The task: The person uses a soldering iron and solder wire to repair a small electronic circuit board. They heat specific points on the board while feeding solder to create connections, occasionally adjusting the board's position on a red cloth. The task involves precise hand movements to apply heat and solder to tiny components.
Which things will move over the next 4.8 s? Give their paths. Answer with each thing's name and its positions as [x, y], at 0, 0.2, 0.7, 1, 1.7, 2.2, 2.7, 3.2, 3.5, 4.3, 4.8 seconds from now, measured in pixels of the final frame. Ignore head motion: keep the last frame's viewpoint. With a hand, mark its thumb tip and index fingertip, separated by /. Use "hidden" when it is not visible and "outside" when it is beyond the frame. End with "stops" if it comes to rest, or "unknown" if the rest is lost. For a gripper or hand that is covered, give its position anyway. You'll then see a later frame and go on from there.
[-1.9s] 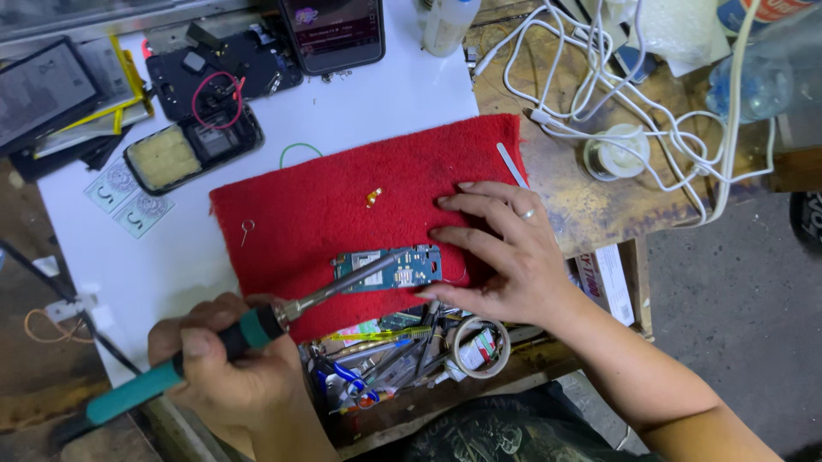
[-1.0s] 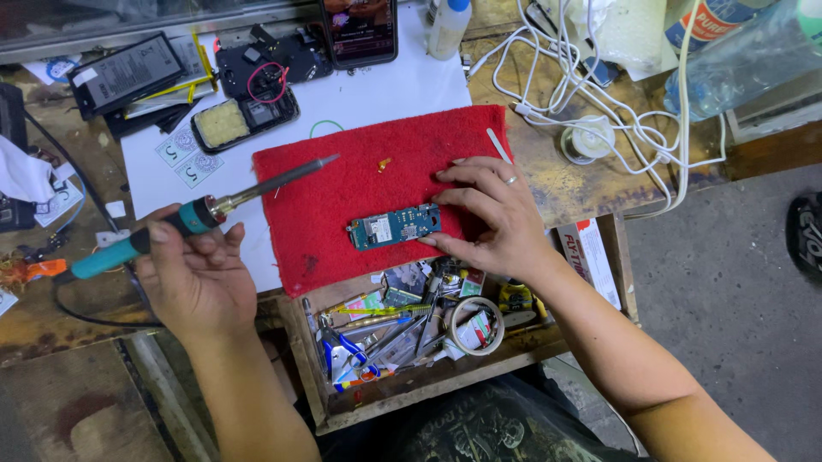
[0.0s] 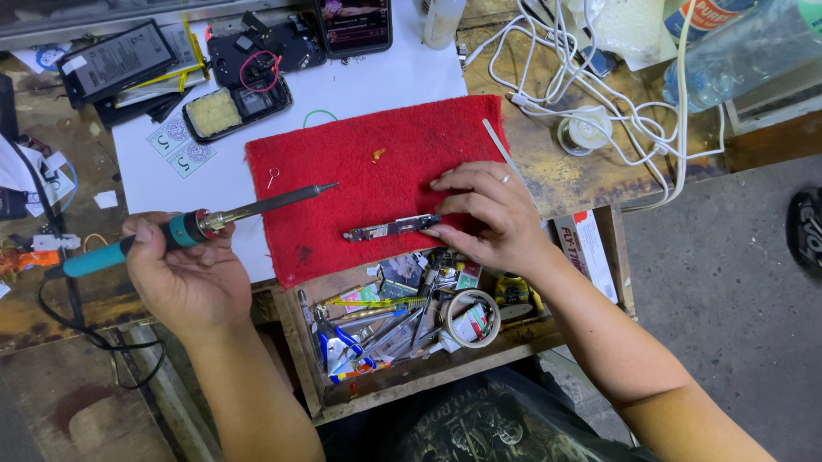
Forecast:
right hand: [432, 233]/[445, 210] [435, 234]/[448, 216] [440, 232]/[450, 216] [437, 230]/[448, 219] [436, 246]/[445, 230] [435, 251]/[436, 224] [435, 253]/[432, 219] stops

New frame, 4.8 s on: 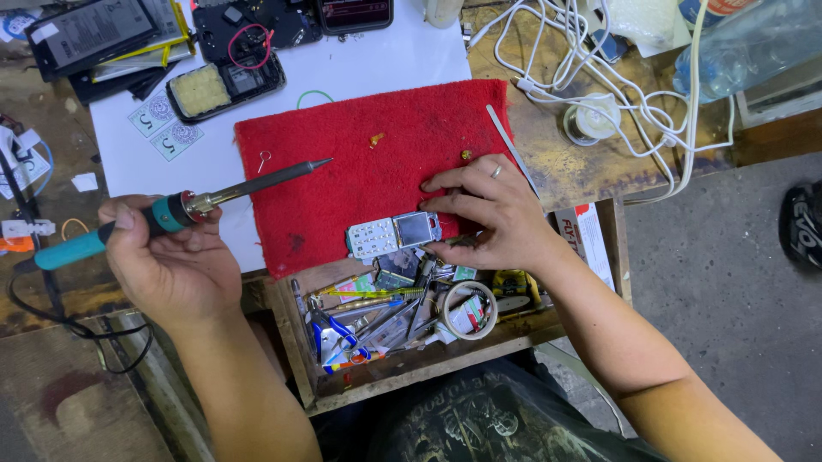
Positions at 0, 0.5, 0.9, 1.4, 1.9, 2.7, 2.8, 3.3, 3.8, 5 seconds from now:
teal phone circuit board: [393, 234] [391, 234] [392, 234] [393, 227] [398, 201] stops
right hand: [434, 244]/[429, 209] [432, 248]/[428, 208] [431, 249]/[429, 208] [433, 235]/[427, 201] [434, 221]/[443, 199] [428, 230]/[429, 178] stops

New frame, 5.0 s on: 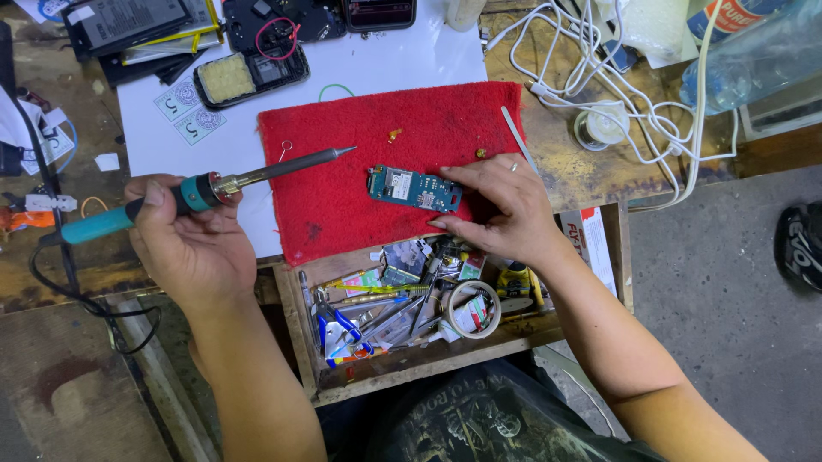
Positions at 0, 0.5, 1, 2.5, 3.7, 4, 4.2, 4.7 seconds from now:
teal-handled soldering iron: [208, 191] [209, 191] [209, 192] [211, 196] [225, 222] [216, 232] [216, 239] [214, 247]
teal phone circuit board: [415, 190] [415, 190] [415, 190] [416, 194] [408, 197] [404, 202] stops
left hand: [150, 190]/[170, 200] [151, 191]/[171, 201] [152, 191]/[170, 198] [155, 194]/[173, 205] [163, 227]/[187, 231] [163, 232]/[187, 238] [168, 237]/[185, 241] [171, 241]/[184, 244]

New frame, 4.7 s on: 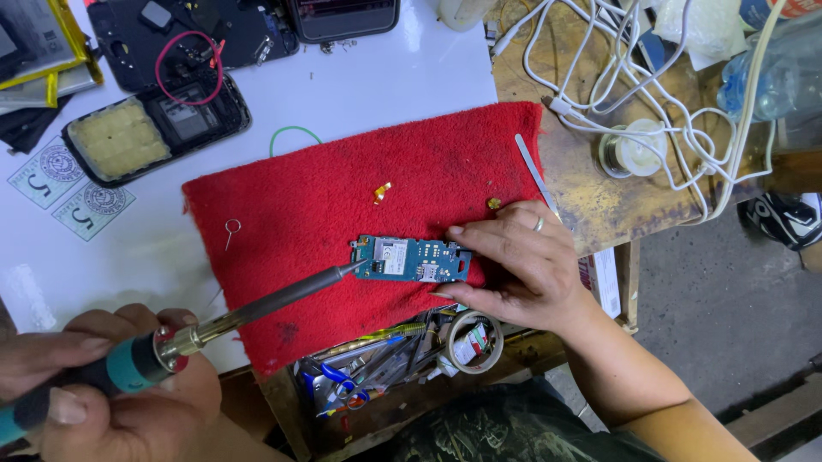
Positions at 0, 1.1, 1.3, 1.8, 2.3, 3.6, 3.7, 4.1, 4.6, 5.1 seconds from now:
teal-handled soldering iron: [152, 358] [153, 354] [152, 354] [155, 349] [164, 347] [181, 329] [178, 330] [185, 330] [193, 356] [320, 404]
left hand: [78, 388]/[103, 357] [72, 372]/[111, 355] [72, 368]/[112, 355] [79, 372]/[109, 350] [79, 366]/[113, 335] [92, 365]/[135, 339] [86, 366]/[134, 337] [80, 364]/[123, 341] [225, 385]/[209, 360] [272, 420]/[306, 428]
right hand: [442, 287]/[459, 231] [441, 287]/[457, 234] [439, 287]/[457, 234] [440, 288]/[457, 234] [445, 294]/[459, 235] [449, 293]/[463, 240] stops

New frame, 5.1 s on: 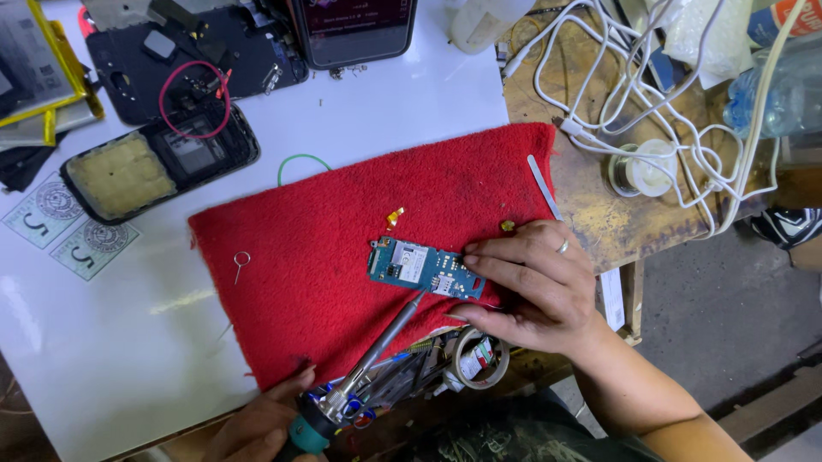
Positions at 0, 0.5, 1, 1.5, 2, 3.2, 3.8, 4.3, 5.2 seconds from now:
teal-handled soldering iron: [321, 416] [329, 434] [336, 428] [335, 426] stops
left hand: [273, 435]/[307, 441] [294, 450]/[321, 442] [300, 448]/[333, 450] [297, 450]/[324, 446] [293, 429]/[337, 443] [299, 442]/[326, 442] [294, 443]/[320, 439] [295, 442]/[322, 451] [295, 445]/[324, 440]

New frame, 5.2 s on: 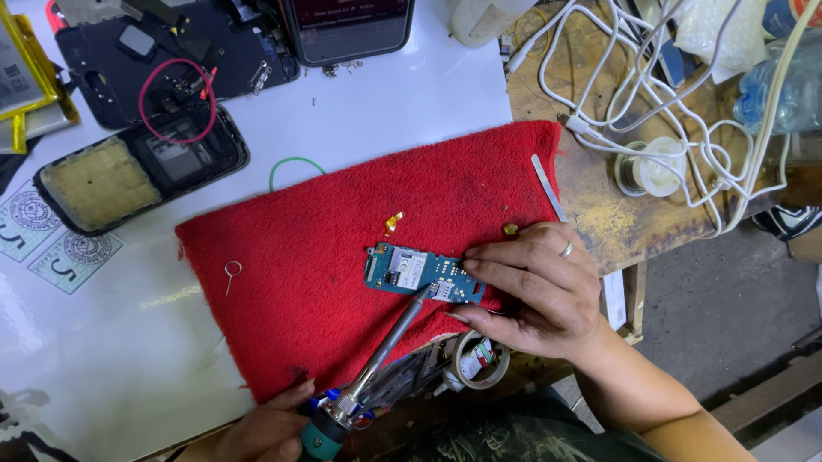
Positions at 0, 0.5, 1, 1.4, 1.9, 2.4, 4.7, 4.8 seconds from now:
teal-handled soldering iron: [331, 422] [332, 425] [328, 425] [315, 415] [301, 396] hidden hidden hidden
teal phone circuit board: [424, 275] [422, 274] [423, 273] [421, 273] [435, 268] [459, 248] [474, 326] [481, 340]
left hand: [296, 445]/[325, 439] [295, 444]/[324, 440] [296, 439]/[326, 436] [266, 436]/[288, 426] [277, 424]/[254, 394] unknown
right hand: [454, 313]/[472, 266] [453, 313]/[472, 267] [452, 310]/[471, 264] [453, 308]/[471, 265] [466, 300]/[486, 265] [480, 282]/[508, 254] [481, 347]/[504, 308] [483, 362]/[509, 318]

